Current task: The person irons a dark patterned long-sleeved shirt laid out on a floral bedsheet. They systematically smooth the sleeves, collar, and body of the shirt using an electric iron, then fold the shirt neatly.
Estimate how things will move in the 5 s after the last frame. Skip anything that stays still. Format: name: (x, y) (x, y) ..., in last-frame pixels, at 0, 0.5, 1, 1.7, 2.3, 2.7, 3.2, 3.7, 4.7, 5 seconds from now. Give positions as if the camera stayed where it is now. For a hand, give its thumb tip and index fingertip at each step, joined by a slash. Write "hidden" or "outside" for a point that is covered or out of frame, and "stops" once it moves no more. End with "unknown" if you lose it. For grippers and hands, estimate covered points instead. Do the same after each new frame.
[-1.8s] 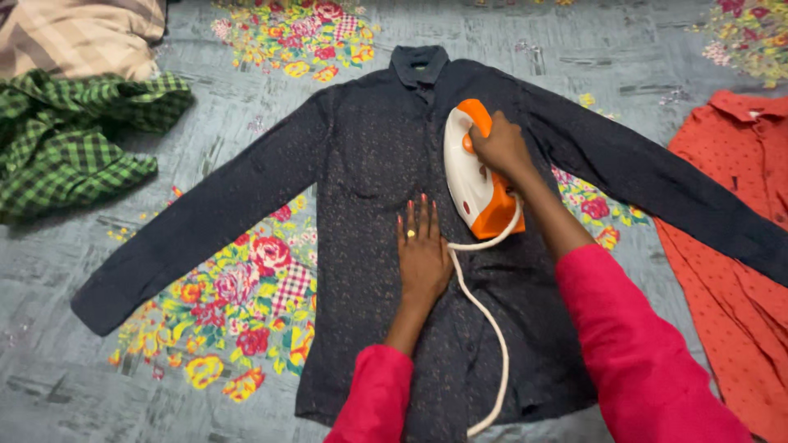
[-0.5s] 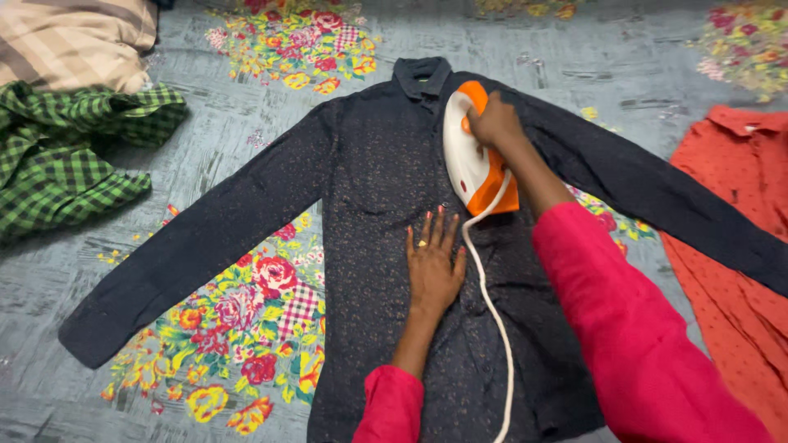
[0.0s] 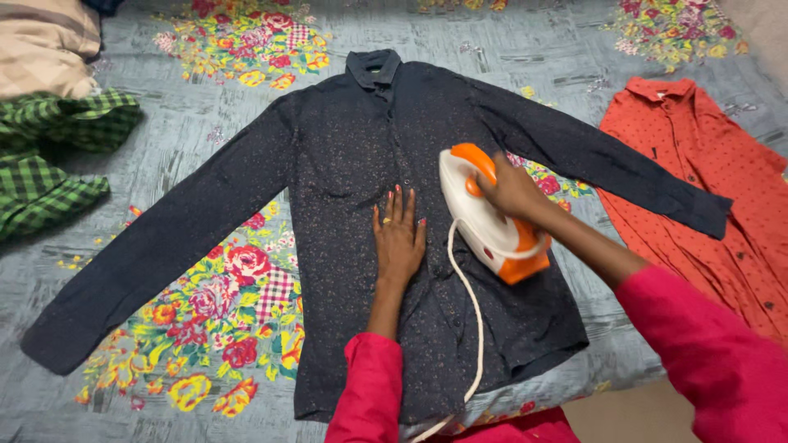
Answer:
white and orange electric iron: (492, 212) (506, 212) (477, 141) (455, 105) (465, 139) (494, 190) (517, 231) (520, 240) (527, 256) (529, 263)
left hand: (424, 222)/(407, 191) (427, 226)/(413, 195) (427, 226)/(413, 194) (425, 225)/(410, 193) (429, 222)/(414, 189) (426, 226)/(416, 196) (485, 301)/(475, 285) (500, 392)/(502, 377) (481, 358)/(470, 343) (500, 428)/(476, 340)
right hand: (475, 175)/(495, 168) (500, 174)/(514, 175) (469, 103)/(485, 105) (444, 74)/(455, 74) (452, 106)/(465, 105) (480, 156)/(491, 154) (506, 200)/(517, 195) (505, 205)/(515, 203) (516, 220)/(525, 219) (514, 227)/(527, 226)

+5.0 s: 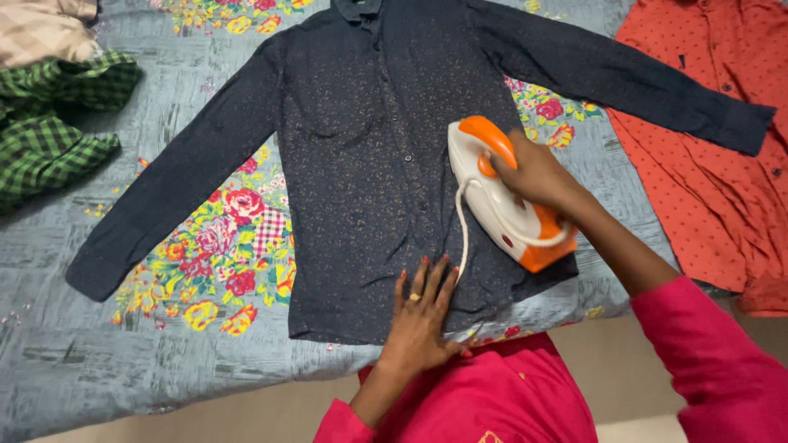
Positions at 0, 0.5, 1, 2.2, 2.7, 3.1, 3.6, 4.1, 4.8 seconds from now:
white and orange electric iron: (507, 193) (517, 279) (453, 183) (469, 267) (446, 175) (460, 252) (452, 204) (465, 201) (501, 179)
left hand: (472, 349)/(451, 270) (406, 218)/(390, 182) (413, 218)/(397, 180) (412, 193)/(395, 156) (410, 196)/(394, 163) stops
right hand: (490, 157)/(506, 155) (499, 255)/(516, 245) (435, 145)/(453, 141) (461, 238)/(480, 240) (433, 136)/(452, 138) (452, 222)/(470, 218) (441, 167)/(460, 169) (450, 163)/(468, 167) (496, 143)/(515, 131)

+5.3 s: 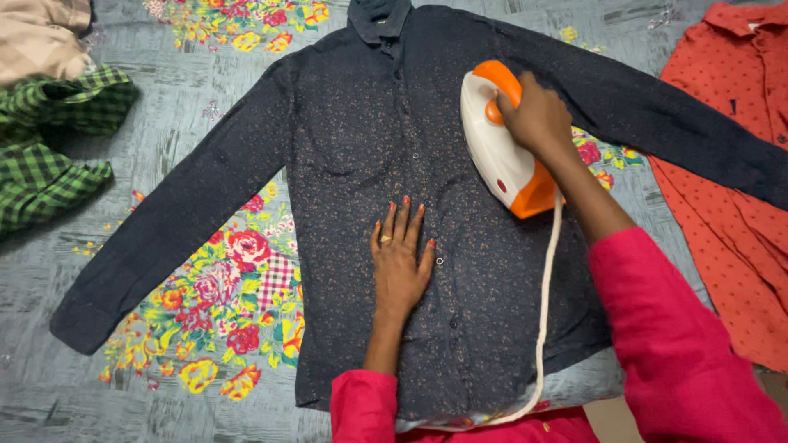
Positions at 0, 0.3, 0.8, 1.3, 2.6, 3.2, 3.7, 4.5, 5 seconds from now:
white and orange electric iron: (507, 139) (503, 130) (520, 197) (568, 297) (512, 178) (529, 283) (485, 172) (453, 79) (450, 70)
left hand: (432, 242)/(418, 204) (431, 243)/(419, 208) (430, 242)/(418, 208) (430, 244)/(417, 210) (429, 248)/(417, 214) (430, 208)/(420, 202) (422, 203)/(417, 197) stops
right hand: (499, 96)/(522, 90) (494, 87)/(519, 81) (510, 159)/(534, 140) (575, 271)/(599, 261) (498, 135)/(524, 126) (521, 247)/(548, 240) (473, 131)/(494, 131) (440, 33)/(464, 36) (435, 24)/(466, 34)

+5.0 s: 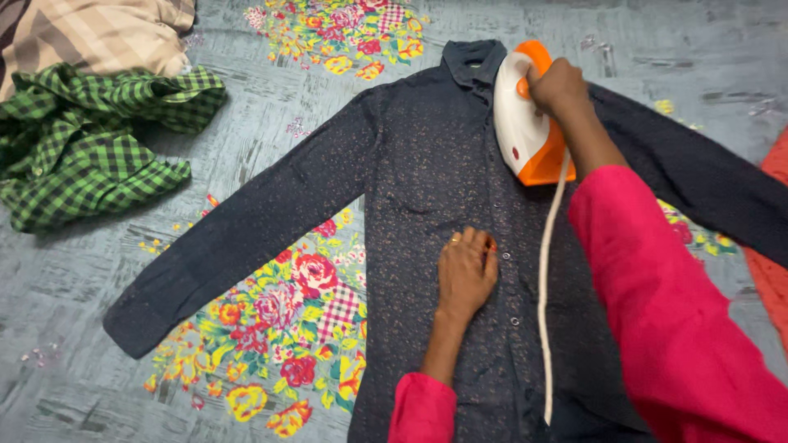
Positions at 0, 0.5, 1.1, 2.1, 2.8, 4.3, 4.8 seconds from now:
white and orange electric iron: (531, 114) (558, 199) (586, 255) (601, 306) (549, 162) (559, 215) (580, 249)
left hand: (493, 247)/(487, 243) (494, 251)/(491, 248) (560, 379)/(569, 346) (443, 229)/(452, 225) (479, 246)/(480, 236) (564, 338)/(561, 308) (597, 410)/(595, 365)
right hand: (525, 68)/(553, 82) (550, 156)/(580, 159) (575, 214)/(594, 208) (598, 265)/(620, 261) (546, 113)/(565, 121) (552, 166)/(578, 167) (573, 205)/(595, 205)

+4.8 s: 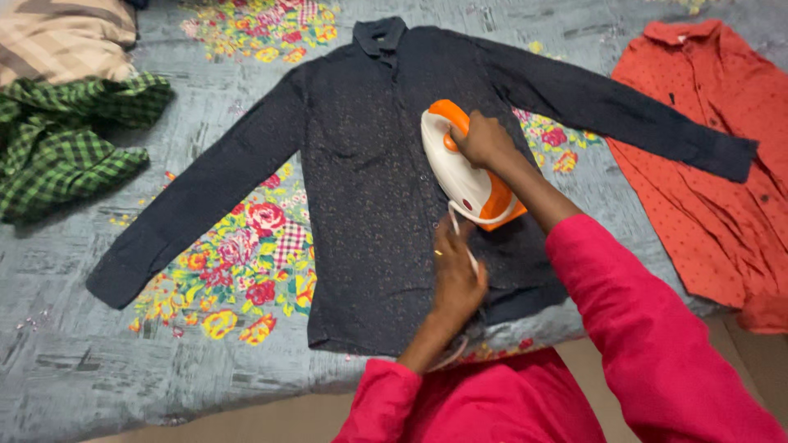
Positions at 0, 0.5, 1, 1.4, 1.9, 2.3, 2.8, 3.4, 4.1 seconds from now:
white and orange electric iron: (468, 164) (477, 182) (473, 181) (471, 175) (445, 132) (426, 100) (444, 126) (459, 171) (478, 191)
left hand: (480, 262)/(469, 225) (471, 244)/(436, 202) (528, 326)/(525, 309) (453, 217)/(450, 198) (423, 203)/(407, 169) (429, 205)/(414, 168) (425, 208)/(409, 172) (454, 276)/(469, 247) (517, 327)/(536, 287)
right hand: (451, 128)/(472, 129) (460, 152)/(480, 146) (456, 142)/(476, 142) (455, 137)/(475, 138) (430, 95)/(451, 102) (410, 60)/(432, 68) (429, 88)/(454, 91) (441, 135)/(463, 133) (461, 158)/(479, 159)

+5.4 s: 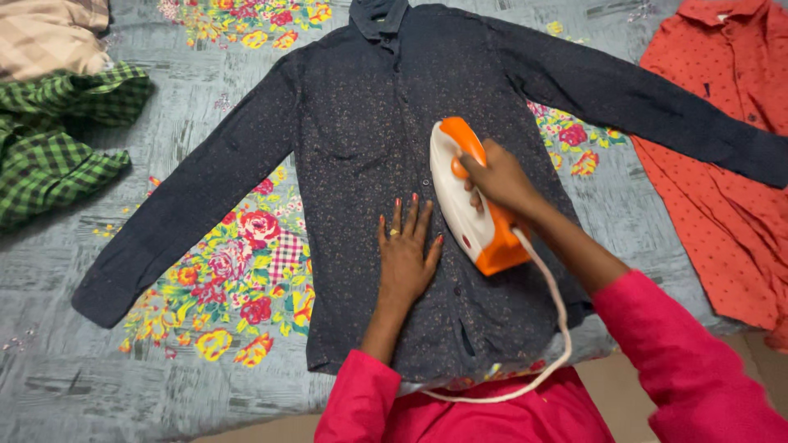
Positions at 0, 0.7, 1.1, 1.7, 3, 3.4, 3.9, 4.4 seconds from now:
white and orange electric iron: (474, 196) (503, 300) (490, 241) (507, 299) (562, 231) (538, 142) (522, 116) (542, 176)
right hand: (460, 155)/(469, 164) (496, 272)/(512, 277) (475, 200)/(493, 211) (500, 272)/(517, 278) (556, 191)/(571, 198) (534, 96)/(544, 112) (514, 72)/(522, 92) (533, 136)/(544, 148)

